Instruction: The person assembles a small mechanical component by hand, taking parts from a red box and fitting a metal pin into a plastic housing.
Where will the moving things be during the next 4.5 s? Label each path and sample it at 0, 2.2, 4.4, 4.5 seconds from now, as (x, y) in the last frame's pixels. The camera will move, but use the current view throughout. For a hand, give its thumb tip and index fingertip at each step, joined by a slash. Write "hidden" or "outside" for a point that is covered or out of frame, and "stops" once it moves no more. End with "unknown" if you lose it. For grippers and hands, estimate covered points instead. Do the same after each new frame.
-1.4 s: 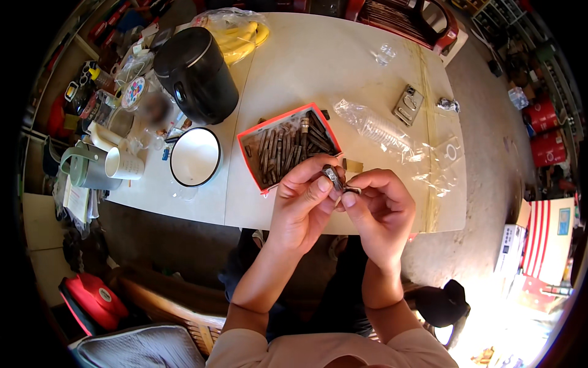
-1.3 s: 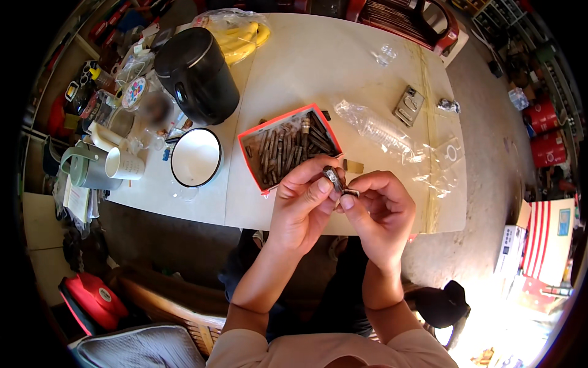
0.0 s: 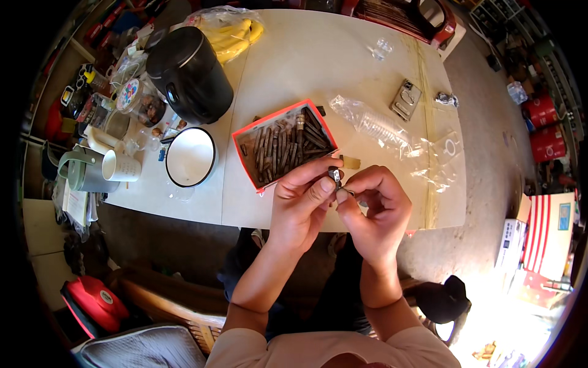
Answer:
short steel tool bit: (335, 177) (338, 204) (340, 184) (340, 185)
small folded piece of dark sandpaper: (346, 190) (365, 220) (374, 177) (374, 177)
left hand: (329, 183)/(336, 161) (324, 205)/(344, 180) (329, 189)/(340, 165) (329, 189)/(340, 165)
right hand: (342, 195)/(353, 189) (357, 226)/(370, 214) (372, 180)/(362, 174) (372, 180)/(362, 174)

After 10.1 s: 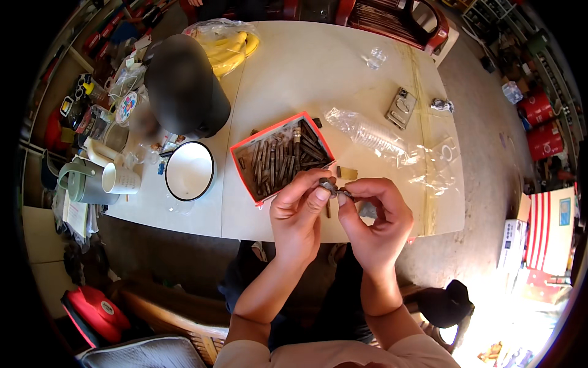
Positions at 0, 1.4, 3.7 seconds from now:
left hand: (324, 191)/(323, 171) (305, 186)/(318, 163) (324, 188)/(324, 171)
right hand: (346, 199)/(355, 187) (348, 192)/(351, 173) (342, 189)/(349, 186)

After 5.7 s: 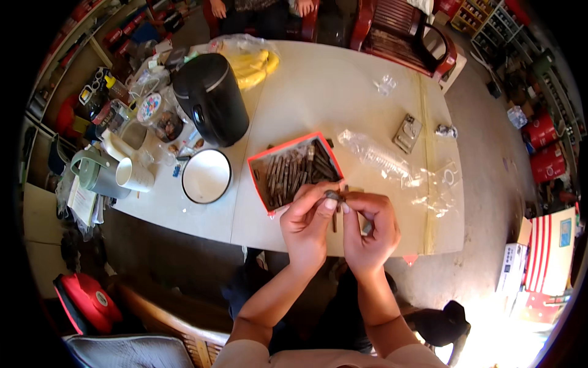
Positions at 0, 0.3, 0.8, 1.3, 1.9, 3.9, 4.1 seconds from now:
left hand: (334, 202)/(333, 187) (334, 197)/(333, 179) (330, 193)/(333, 172) (329, 192)/(331, 171) (334, 195)/(334, 179) (332, 199)/(338, 180) (335, 200)/(339, 184)

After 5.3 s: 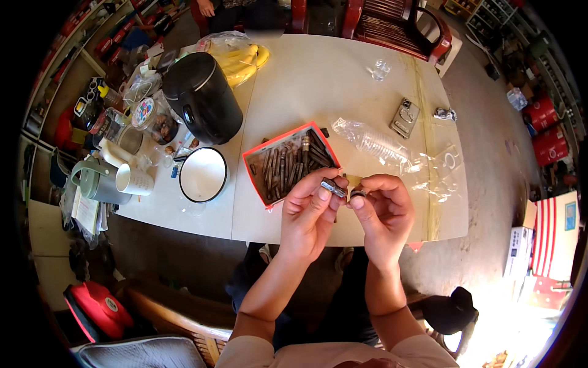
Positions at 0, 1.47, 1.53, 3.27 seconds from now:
left hand: (323, 192)/(332, 171) (336, 192)/(339, 182) (336, 192)/(339, 182) (334, 187)/(332, 179)
right hand: (355, 199)/(367, 182) (356, 191)/(354, 186) (356, 190)/(354, 186) (348, 184)/(341, 181)

